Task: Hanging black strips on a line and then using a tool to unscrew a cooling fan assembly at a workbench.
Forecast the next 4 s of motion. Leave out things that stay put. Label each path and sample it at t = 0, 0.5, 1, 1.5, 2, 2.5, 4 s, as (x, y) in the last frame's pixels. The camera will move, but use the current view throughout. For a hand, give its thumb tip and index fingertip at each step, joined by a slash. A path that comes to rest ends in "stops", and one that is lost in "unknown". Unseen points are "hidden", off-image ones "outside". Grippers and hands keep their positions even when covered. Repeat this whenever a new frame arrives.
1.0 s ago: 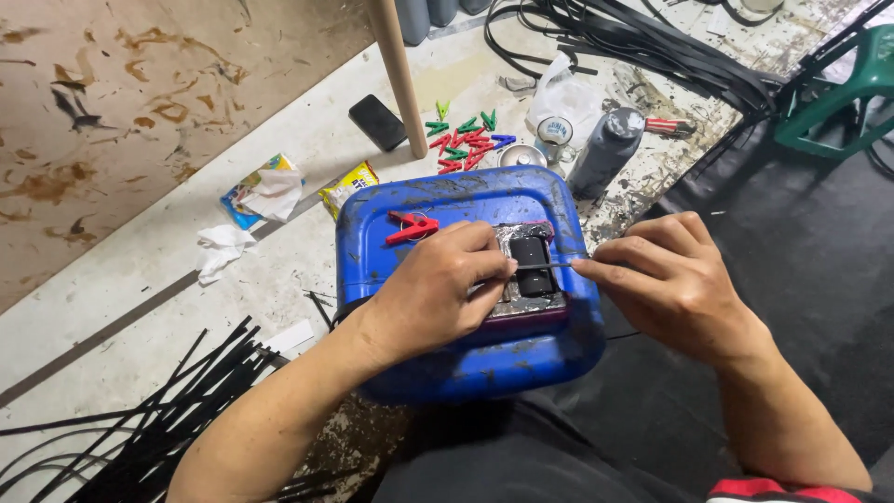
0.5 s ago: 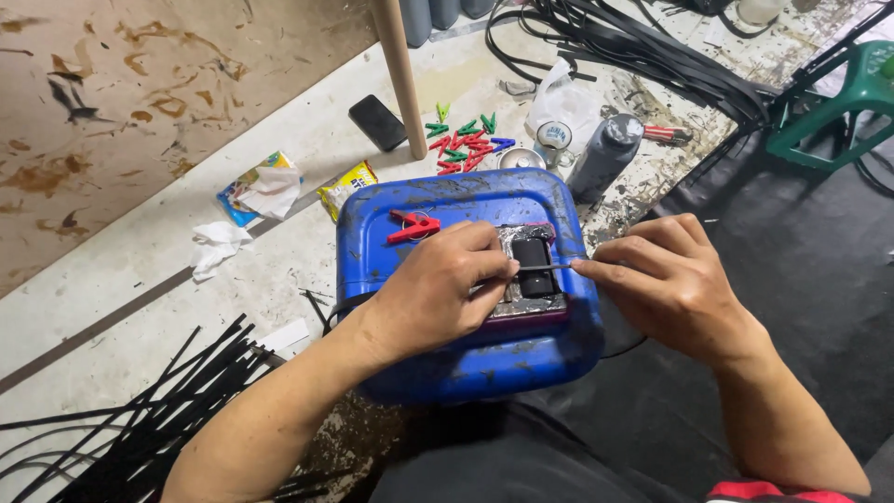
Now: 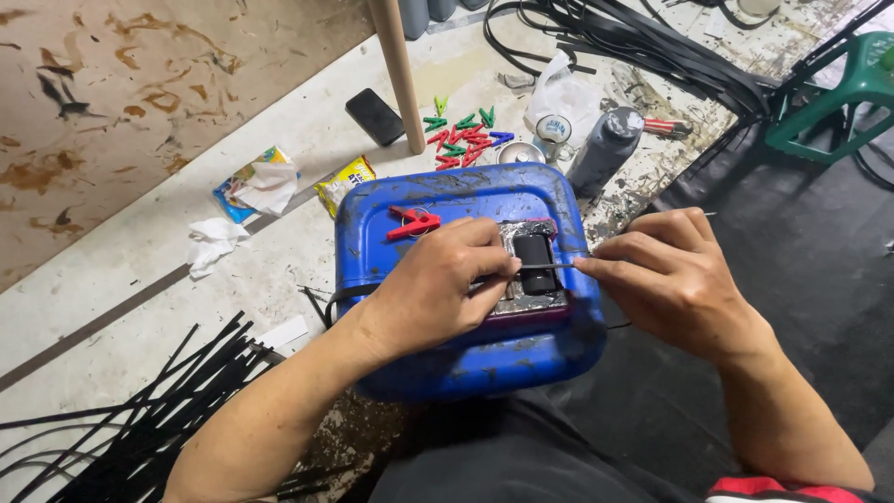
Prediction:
right hand: (588, 268)/(573, 263) (589, 264)/(576, 264) (592, 271)/(582, 271) (594, 267)/(586, 268) (592, 275)/(581, 271) (582, 271)/(578, 269) (595, 272)/(591, 271)

